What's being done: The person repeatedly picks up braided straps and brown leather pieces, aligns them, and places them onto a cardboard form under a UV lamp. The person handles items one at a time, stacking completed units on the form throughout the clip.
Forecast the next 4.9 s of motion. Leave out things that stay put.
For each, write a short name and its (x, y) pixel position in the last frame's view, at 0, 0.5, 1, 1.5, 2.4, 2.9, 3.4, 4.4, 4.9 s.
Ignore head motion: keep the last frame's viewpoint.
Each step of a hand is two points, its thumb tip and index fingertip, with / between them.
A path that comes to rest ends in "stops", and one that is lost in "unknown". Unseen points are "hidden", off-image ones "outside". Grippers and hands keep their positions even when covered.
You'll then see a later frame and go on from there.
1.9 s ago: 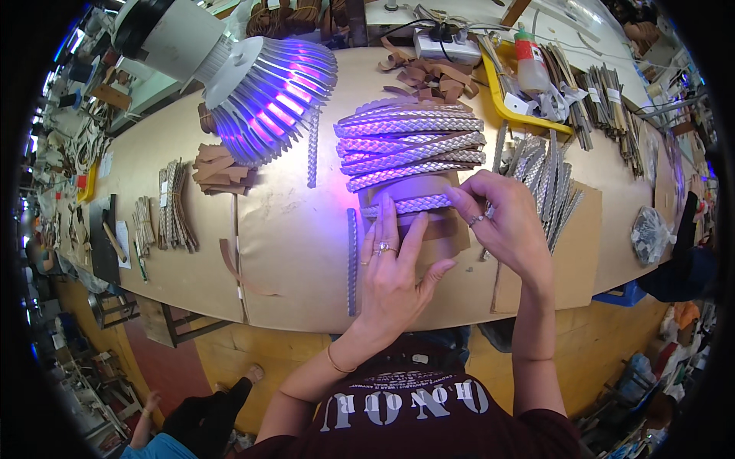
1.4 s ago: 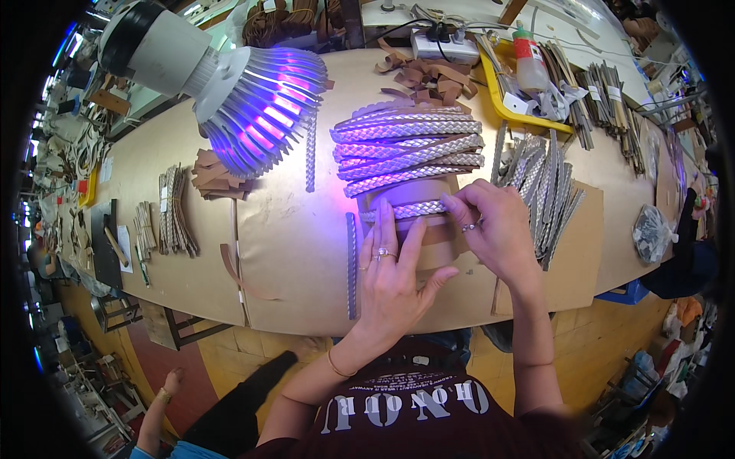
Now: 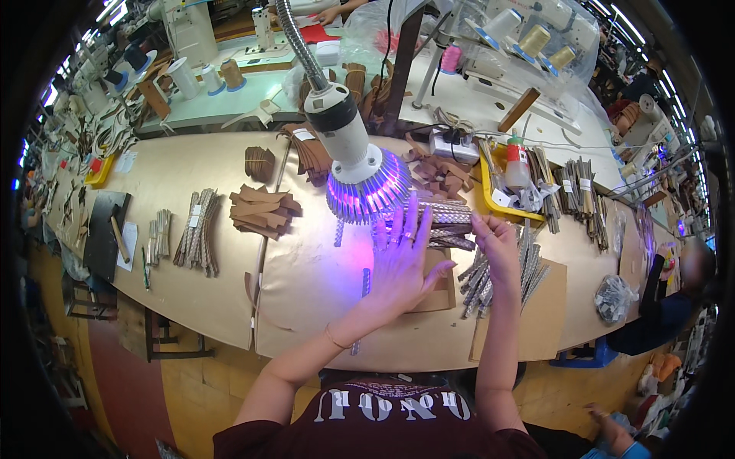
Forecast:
brown leather strip: (254, 308) (254, 308) (264, 312) (327, 264) (310, 265) stops
silver braided strap: hidden hidden hidden hidden hidden hidden (551, 266) (416, 278) (391, 347)
left hand: (451, 264)/(424, 208) (399, 266)/(379, 224) (254, 284)/(249, 285) (301, 258)/(302, 247) (437, 322)/(443, 313) (434, 311)/(438, 310) (438, 318)/(446, 313) (414, 245)/(427, 237) (416, 353)/(419, 344)
right hand: (474, 216)/(470, 225) (493, 253)/(497, 252) (435, 299)/(438, 282) (425, 291)/(433, 278) (527, 301)/(531, 300) (514, 285)/(520, 290) (539, 285)/(533, 288) (415, 323)/(420, 313) (434, 352)/(435, 355)

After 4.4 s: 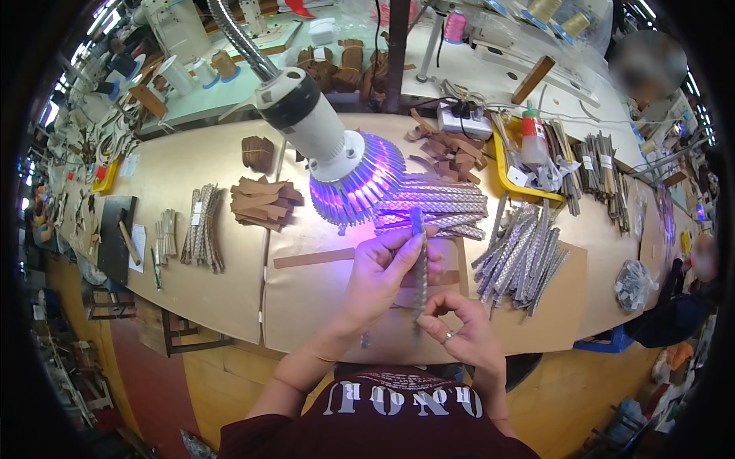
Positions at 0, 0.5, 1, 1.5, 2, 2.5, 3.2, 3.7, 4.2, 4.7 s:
silver braided strap: (421, 273) (401, 338) (414, 319) (414, 323) stops
left hand: (417, 238)/(433, 227) (426, 345)/(430, 334) (429, 360)/(439, 332) (445, 366)/(446, 336) (446, 366)/(448, 336) (446, 365)/(445, 335) stops
right hand: (421, 321)/(426, 309) (446, 343)/(447, 346) (459, 332)/(467, 329) (461, 334)/(465, 332) (462, 331)/(466, 330) (462, 335)/(466, 332) (463, 331)/(467, 331) (470, 336)/(475, 332) (464, 334)/(468, 330) (438, 358)/(443, 354)

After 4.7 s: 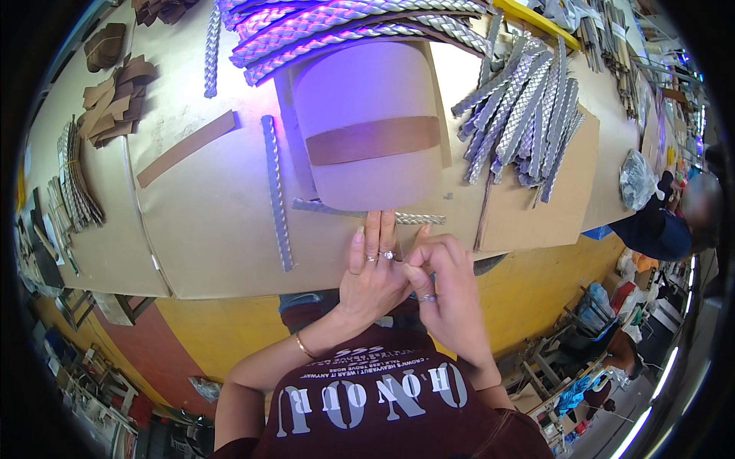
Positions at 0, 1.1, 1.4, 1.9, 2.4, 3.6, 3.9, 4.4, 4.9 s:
left hand: (419, 260)/(414, 227) (421, 271)/(408, 233) (421, 276)/(396, 228) (426, 273)/(394, 218) (423, 274)/(391, 218) (416, 272)/(411, 220) (410, 274)/(405, 221) (367, 259)/(338, 210) (397, 257)/(417, 229)
right hand: (410, 271)/(417, 265) (424, 230)/(449, 217) (422, 232)/(448, 217) (434, 225)/(466, 206) (433, 226)/(465, 222) (440, 245)/(428, 220) (439, 249)/(440, 214) (447, 240)/(450, 207) (422, 250)/(434, 234)

